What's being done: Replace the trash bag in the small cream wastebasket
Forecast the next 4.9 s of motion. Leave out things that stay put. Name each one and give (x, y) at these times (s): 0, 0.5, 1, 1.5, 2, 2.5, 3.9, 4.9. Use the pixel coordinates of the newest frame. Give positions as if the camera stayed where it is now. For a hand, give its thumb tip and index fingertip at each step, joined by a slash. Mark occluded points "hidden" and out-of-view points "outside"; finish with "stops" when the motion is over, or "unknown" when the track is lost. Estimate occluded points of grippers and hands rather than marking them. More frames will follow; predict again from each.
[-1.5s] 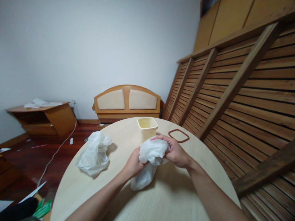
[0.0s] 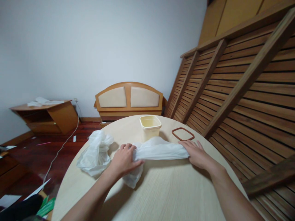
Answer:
filled white plastic trash bag: (150, 153) (148, 162) (150, 161) (154, 158) (153, 155) (154, 154) (154, 156) (145, 157)
left hand: (142, 160)/(138, 150) (137, 149)/(137, 149) (132, 147)/(130, 147) (149, 176)/(150, 154) (148, 176)/(153, 159) (132, 172)/(137, 145) (151, 167)/(148, 157) (151, 171)/(155, 152)
right hand: (190, 158)/(177, 144) (173, 160)/(160, 151) (189, 151)/(175, 143) (191, 149)/(181, 144) (171, 167)/(165, 142) (176, 155)/(166, 152) (173, 159)/(165, 153) (157, 167)/(155, 165)

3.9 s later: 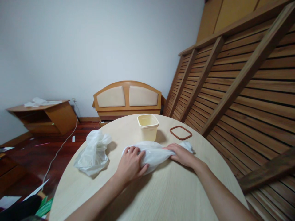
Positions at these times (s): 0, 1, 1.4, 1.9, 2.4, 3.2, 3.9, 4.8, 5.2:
filled white plastic trash bag: (151, 155) (142, 156) (140, 156) (134, 157) (127, 158) (124, 154) (123, 154) (125, 154) (126, 155)
left hand: (149, 165)/(146, 155) (149, 169)/(152, 150) (148, 164)/(142, 153) (148, 162)/(153, 149) (151, 159)/(149, 165) (143, 150)/(146, 141) (148, 166)/(151, 146) (144, 154)/(145, 155) (151, 170)/(151, 148)
right hand: (170, 157)/(162, 151) (155, 165)/(153, 163) (161, 161)/(151, 154) (163, 163)/(151, 157) (169, 156)/(156, 149) (152, 154)/(147, 150) (151, 163)/(147, 163) (153, 163)/(149, 164) (153, 163)/(148, 162)

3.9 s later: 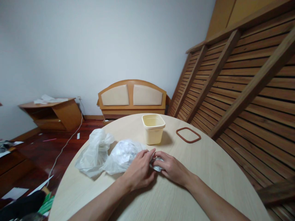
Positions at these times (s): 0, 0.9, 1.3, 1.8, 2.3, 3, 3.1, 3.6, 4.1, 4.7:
filled white plastic trash bag: (126, 157) (128, 156) (130, 157) (131, 155) (132, 156) (136, 155) (136, 155) (138, 156) (137, 154) (141, 156)
left hand: (153, 171)/(157, 150) (149, 157)/(150, 158) (156, 176)/(157, 151) (149, 170)/(156, 154) (156, 167)/(153, 158) (146, 163)/(149, 156) (146, 163)/(149, 157) (149, 168)/(151, 164) (146, 158)/(149, 160) (151, 166)/(155, 164)
right hand: (157, 167)/(152, 168) (158, 168)/(154, 168) (159, 168)/(153, 166) (157, 167)/(152, 164) (156, 159)/(155, 155) (157, 157)/(156, 151) (158, 156)/(156, 151) (157, 168)/(153, 157) (162, 162)/(159, 168) (162, 158)/(156, 160)

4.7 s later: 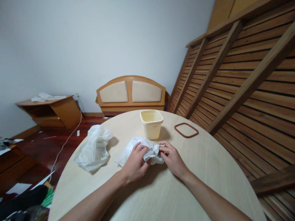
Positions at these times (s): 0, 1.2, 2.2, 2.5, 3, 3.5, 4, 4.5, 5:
filled white plastic trash bag: (139, 150) (138, 151) (138, 150) (138, 150) (138, 149) (145, 150) (148, 153) (153, 157) (165, 151)
left hand: (149, 160)/(152, 158) (150, 152)/(150, 157) (152, 156)/(151, 152) (149, 155)/(153, 152) (153, 156)/(152, 154) (150, 157)/(150, 147) (144, 148)/(141, 141) (151, 155)/(149, 142) (146, 152)/(145, 142)
right hand: (160, 152)/(153, 154) (157, 156)/(154, 155) (156, 156)/(156, 157) (154, 157)/(152, 157) (155, 154)/(154, 154) (160, 151)/(158, 148) (155, 160)/(154, 142) (151, 174)/(149, 147) (165, 155)/(170, 144)

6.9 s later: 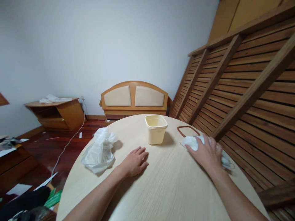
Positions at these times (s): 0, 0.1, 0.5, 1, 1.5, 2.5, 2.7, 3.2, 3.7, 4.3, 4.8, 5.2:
empty translucent white plastic bag: (100, 151) (100, 151) (97, 149) (114, 148) (140, 164) (153, 153) (153, 155) (150, 150) (155, 148) (158, 151) (154, 149) (157, 148)
left hand: (147, 163)/(148, 154) (140, 154)/(141, 148) (117, 138)/(114, 133) (125, 146)/(130, 141) (153, 160)/(154, 152) (142, 156)/(146, 151) (149, 163)/(153, 159) (131, 149)/(135, 146) (153, 168)/(155, 150) (140, 150)/(145, 146) (139, 140)/(137, 141) (132, 135)/(130, 135)
right hand: (188, 144)/(195, 138) (180, 146)/(181, 139) (167, 153)/(165, 146) (166, 151)/(165, 147) (159, 164)/(156, 158) (171, 146)/(170, 146) (167, 159)/(164, 149) (172, 147)/(170, 148) (180, 139)/(178, 135) (177, 149)/(170, 149) (177, 144)/(173, 144) (185, 136)/(187, 135)

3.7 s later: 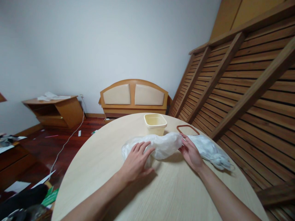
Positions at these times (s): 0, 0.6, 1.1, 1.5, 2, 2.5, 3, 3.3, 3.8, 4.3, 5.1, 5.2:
empty translucent white plastic bag: (154, 147) (157, 150) (153, 148) (156, 148) (159, 151) (148, 160) (140, 154) (139, 157) (143, 162) (145, 150) (152, 154) (151, 155)
left hand: (151, 168)/(154, 150) (139, 149)/(144, 145) (137, 139)/(136, 140) (130, 134)/(128, 134) (130, 140)/(134, 137) (153, 158)/(152, 141) (133, 135)/(131, 134) (132, 137)/(128, 139) (132, 142)/(129, 146) (124, 133)/(121, 132) (138, 139)/(135, 128) (139, 143)/(138, 136)
right hand: (180, 138)/(178, 135) (177, 148)/(169, 149) (176, 143)/(173, 143) (185, 135)/(187, 135) (188, 134)/(185, 132) (169, 150)/(167, 145) (169, 150)/(165, 142) (160, 161)/(158, 144) (164, 154)/(159, 149) (169, 150)/(168, 140) (176, 144)/(171, 144) (172, 147)/(168, 146)

